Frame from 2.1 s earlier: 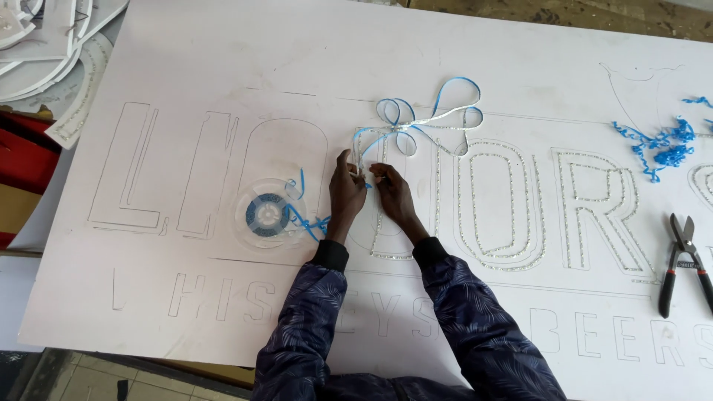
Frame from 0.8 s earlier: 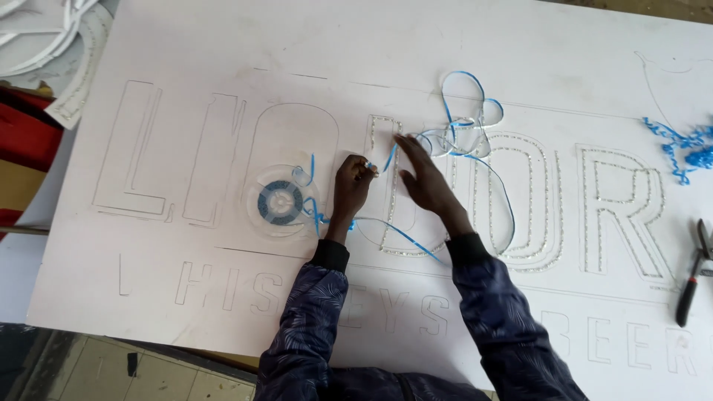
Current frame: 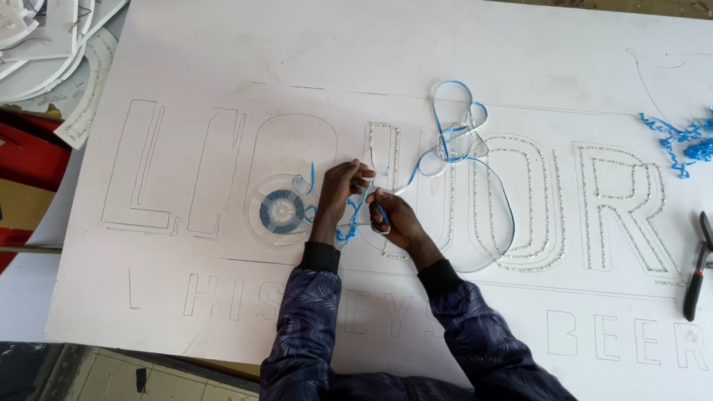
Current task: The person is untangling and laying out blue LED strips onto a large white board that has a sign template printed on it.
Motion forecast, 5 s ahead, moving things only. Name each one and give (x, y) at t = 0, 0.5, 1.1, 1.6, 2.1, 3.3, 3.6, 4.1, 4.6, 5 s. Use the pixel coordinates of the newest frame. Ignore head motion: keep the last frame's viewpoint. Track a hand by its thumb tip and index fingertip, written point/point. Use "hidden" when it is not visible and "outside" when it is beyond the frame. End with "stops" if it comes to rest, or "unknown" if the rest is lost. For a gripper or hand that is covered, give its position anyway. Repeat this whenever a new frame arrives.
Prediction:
blue and white LED strip: (455, 150) (451, 155) (450, 157) (454, 172) (472, 228) (482, 229) stops
crinkled blue backing tape: (345, 234) (345, 234) (345, 234) (345, 234) (345, 234) (345, 234) (345, 234) (331, 255) (342, 235) (342, 235)
left hand: (361, 158)/(369, 166) (375, 188)/(373, 177) (365, 189)/(364, 181) (369, 186)/(372, 174) (362, 183)/(365, 175) (381, 214)/(376, 201) (366, 212)/(363, 196) (382, 241)/(389, 236) (410, 225)/(420, 222) (402, 249)/(400, 237)
right hand: (376, 188)/(365, 198) (363, 212)/(360, 218) (391, 249)/(391, 234) (417, 276)/(413, 249) (531, 277)/(559, 244) (383, 192)/(384, 192) (431, 223)/(427, 224) (475, 272)/(472, 271) (493, 290)/(487, 287) (395, 211)/(400, 195)

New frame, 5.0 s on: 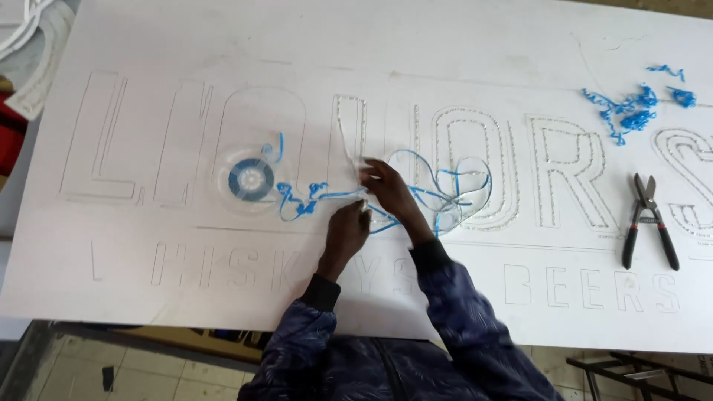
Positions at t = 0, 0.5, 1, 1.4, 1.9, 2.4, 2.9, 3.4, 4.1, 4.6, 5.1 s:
left hand: (371, 213)/(369, 203) (330, 145)/(332, 150) (345, 109)/(342, 106) (345, 112)/(342, 106) (342, 117)/(341, 106) (342, 117)/(341, 105) (339, 125)/(341, 109) (339, 129)/(342, 111) (343, 131)/(343, 115) (341, 121)/(345, 116) (341, 123)/(344, 116)
right hand: (362, 176)/(368, 163) (342, 165)/(341, 168) (337, 165)/(330, 165) (337, 174)/(343, 164) (336, 184)/(337, 167) (336, 189)/(335, 171) (334, 189)/(333, 174) (334, 192)/(332, 175) (333, 194)/(331, 177) (335, 188)/(333, 169) (337, 195)/(340, 174)

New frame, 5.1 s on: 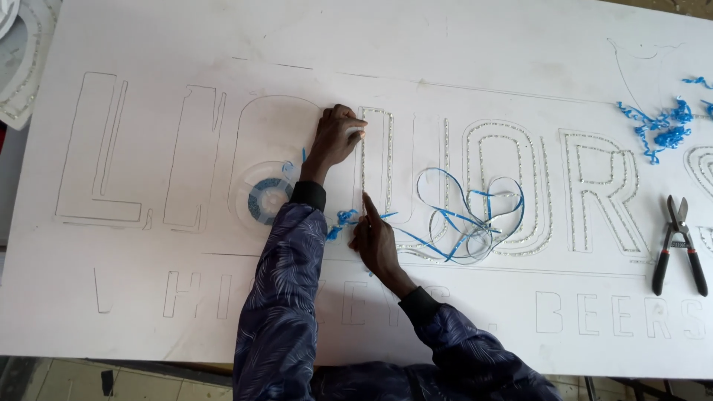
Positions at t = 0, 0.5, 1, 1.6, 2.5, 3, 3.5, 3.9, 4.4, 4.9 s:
left hand: (364, 134)/(367, 126) (365, 138)/(368, 125) (365, 140)/(368, 124) (364, 185)/(365, 164) (348, 212)/(361, 200) (359, 201)/(362, 195) (360, 206)/(364, 199) (356, 204)/(362, 199) (358, 205)/(362, 199) (361, 209)/(361, 201)
right hand: (365, 220)/(367, 195) (361, 219)/(359, 197) (359, 220)/(356, 198) (358, 231)/(358, 204) (379, 273)/(372, 269) (420, 273)/(412, 272) (613, 263)/(626, 250) (432, 226)/(435, 208) (383, 235)/(384, 213) (373, 245)/(372, 250)

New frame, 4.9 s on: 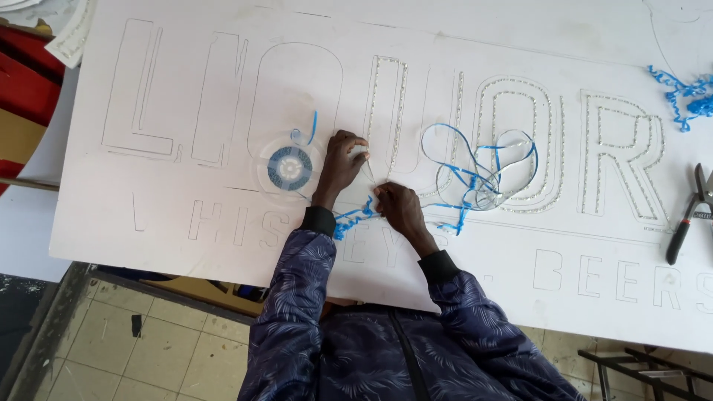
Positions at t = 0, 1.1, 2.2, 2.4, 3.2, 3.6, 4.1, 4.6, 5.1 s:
blue and white LED strip: (476, 170) (475, 168) (477, 169) (476, 169) (478, 171) (477, 171) (476, 168) (483, 167) (492, 174)
left hand: (367, 154)/(367, 145) (371, 164)/(368, 150) (380, 178)/(374, 156) (380, 181)/(385, 179) (383, 204)/(389, 182) (383, 206)/(392, 184) (388, 207)/(397, 183) (396, 211)/(408, 186) (381, 202)/(381, 180)
right hand: (376, 188)/(375, 194) (400, 188)/(399, 185) (399, 187)/(392, 183) (398, 187)/(392, 181) (411, 185)/(413, 185) (408, 187)/(413, 185) (411, 185)/(414, 184) (442, 186)/(436, 183) (428, 201)/(426, 184)

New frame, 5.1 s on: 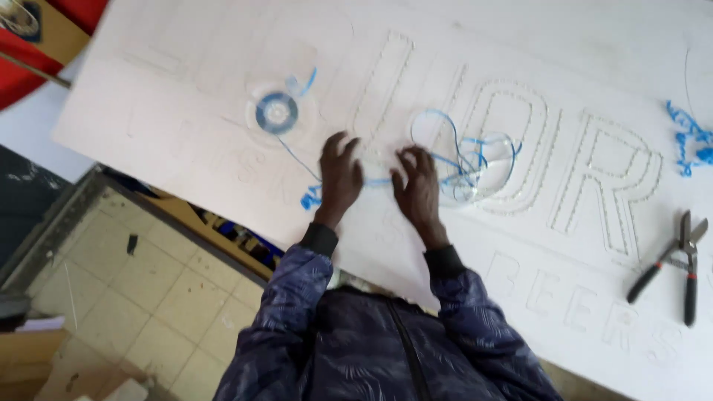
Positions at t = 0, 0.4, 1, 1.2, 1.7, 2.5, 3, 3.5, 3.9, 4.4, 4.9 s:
blue and white LED strip: (462, 159) (461, 162) (451, 163) (472, 171) stops
clear plastic LED strip spool: (276, 113) (281, 119) (517, 167) (629, 184) stops
crinkled blue backing tape: (312, 197) (312, 197) (312, 197) (381, 206) (407, 241) (429, 190) (400, 191) (457, 207) (497, 226) (528, 246) (525, 250)
short curl of blue backing tape: (304, 82) (304, 82) (304, 82) (304, 82) (304, 82) (304, 82) (377, 140) hidden hidden hidden hidden
left hand: (354, 164)/(358, 142) (296, 156)/(299, 143) (366, 184)/(369, 160) (352, 189)/(347, 174) (399, 183)/(402, 171) (358, 141)/(356, 118) (374, 154)/(383, 153) (422, 184)/(427, 171) (465, 215)/(467, 216) (500, 250)/(498, 249) (456, 232)/(451, 216)
right hand: (395, 171)/(397, 153) (353, 185)/(350, 175) (495, 187)/(485, 185) (527, 201)/(532, 209) (416, 216)/(415, 197) (422, 202)/(422, 193) (400, 197)/(403, 187) (456, 215)/(457, 211) (492, 225)/(492, 221) (516, 242)/(511, 233) (511, 241)/(505, 230)

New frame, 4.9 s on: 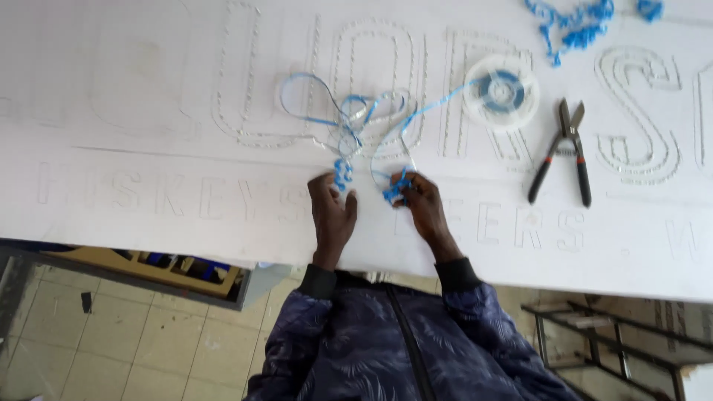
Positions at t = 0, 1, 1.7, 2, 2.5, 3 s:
crinkled blue backing tape: (397, 188) (368, 180) (358, 178) (357, 182) (367, 203) (365, 194)
left hand: (348, 190)/(336, 175) (334, 161)/(336, 159) (334, 170)/(339, 176) (344, 169)/(346, 172) (303, 143)/(303, 144) (376, 211)/(363, 162)
right hand: (399, 181)/(392, 173) (363, 181)/(362, 178) (352, 186)/(350, 176) (347, 192)/(348, 192) (369, 200)/(369, 198) (365, 197)/(364, 188)

